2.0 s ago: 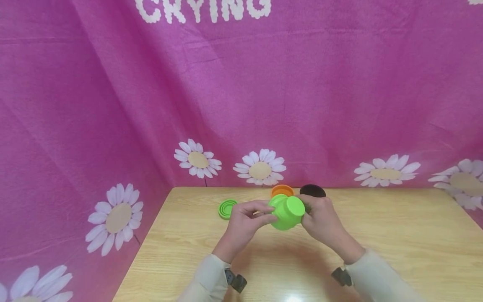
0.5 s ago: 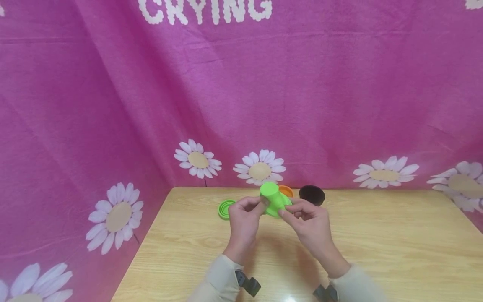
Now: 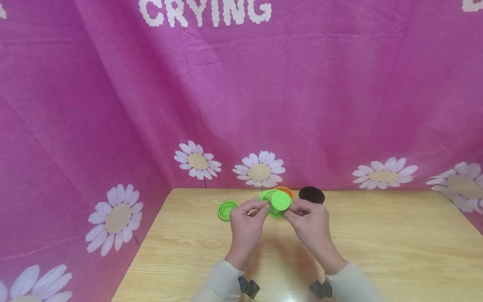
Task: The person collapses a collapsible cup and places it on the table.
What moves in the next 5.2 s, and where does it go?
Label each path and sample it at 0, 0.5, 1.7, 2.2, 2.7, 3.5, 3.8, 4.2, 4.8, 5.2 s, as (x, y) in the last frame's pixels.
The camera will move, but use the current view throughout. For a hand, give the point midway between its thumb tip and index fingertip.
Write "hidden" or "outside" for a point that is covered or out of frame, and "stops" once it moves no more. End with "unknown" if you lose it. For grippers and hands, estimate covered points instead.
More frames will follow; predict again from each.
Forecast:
right hand: (284, 208) (288, 206) (290, 198) (289, 195) (286, 198) (289, 197) (289, 195) (290, 193) (284, 194) (279, 196)

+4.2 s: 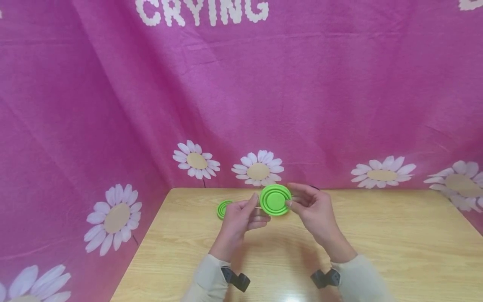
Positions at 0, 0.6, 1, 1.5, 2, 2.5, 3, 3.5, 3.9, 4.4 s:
green collapsible cup: (275, 200) (273, 199) (272, 200) (261, 200) (253, 195) (251, 200) (249, 203) (252, 207) stops
left hand: (264, 197) (264, 197) (262, 200) (257, 201) (250, 197) (248, 203) (247, 204) (250, 208) stops
right hand: (288, 192) (282, 193) (277, 195) (267, 200) (259, 196) (257, 206) (257, 207) (260, 210) stops

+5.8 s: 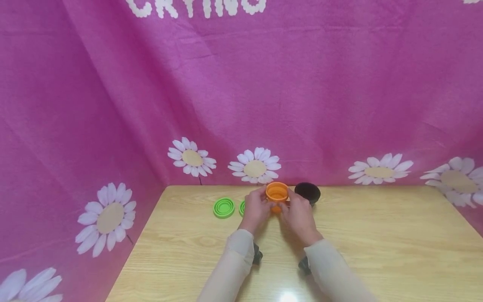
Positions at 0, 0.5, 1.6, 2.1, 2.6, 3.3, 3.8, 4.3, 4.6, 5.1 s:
orange collapsible cup: (277, 196) (282, 201) (290, 223) (295, 219) (296, 215) (285, 206) (282, 202) (287, 205) stops
left hand: (273, 191) (276, 195) (286, 207) (286, 209) (287, 219) (279, 204) (278, 199) (283, 203) (282, 204) (279, 200)
right hand: (283, 194) (288, 199) (295, 206) (298, 202) (302, 203) (296, 199) (290, 210) (292, 210) (296, 208) (301, 203)

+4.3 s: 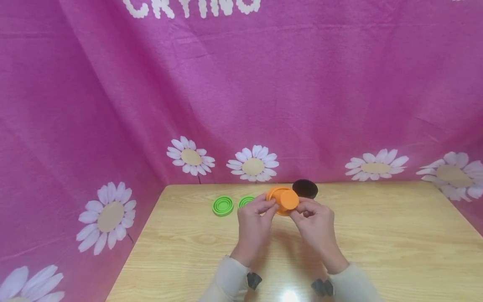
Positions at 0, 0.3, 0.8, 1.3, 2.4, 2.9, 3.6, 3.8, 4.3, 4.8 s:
right hand: (290, 207) (294, 205) (298, 200) (297, 194) (295, 196) (291, 200) (292, 201) (295, 197) (296, 193) (293, 192)

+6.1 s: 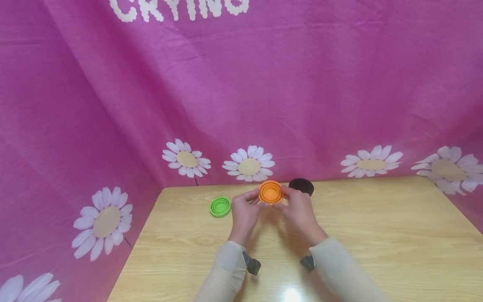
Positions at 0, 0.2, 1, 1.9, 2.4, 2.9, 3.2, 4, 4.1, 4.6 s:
orange collapsible cup: (271, 193) (270, 194) (273, 199) (275, 204) stops
black collapsible cup: (302, 186) (302, 186) (302, 186) (302, 186) (302, 186) (302, 190) (302, 190) (298, 200) (297, 204) (293, 208)
left hand: (267, 194) (266, 196) (273, 204) (278, 200) (290, 194) (293, 189) (297, 190) (294, 194) (293, 197) (289, 201)
right hand: (276, 195) (275, 199) (280, 209) (286, 204) (315, 194) (311, 190) (310, 189) (305, 197) (303, 198) (298, 200)

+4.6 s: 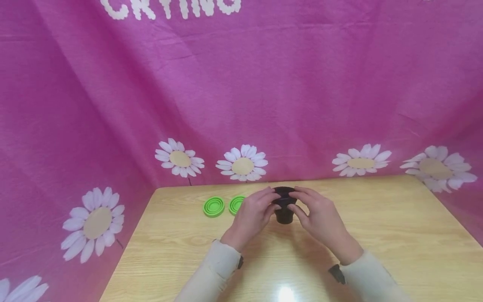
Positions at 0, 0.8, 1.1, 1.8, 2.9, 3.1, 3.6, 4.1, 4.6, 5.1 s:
black collapsible cup: (285, 205) (285, 210) (288, 208) (285, 204) (275, 195) (279, 198) stops
left hand: (282, 199) (280, 197) (281, 201) (282, 210) (273, 199) (277, 202) (276, 201) (274, 198) stops

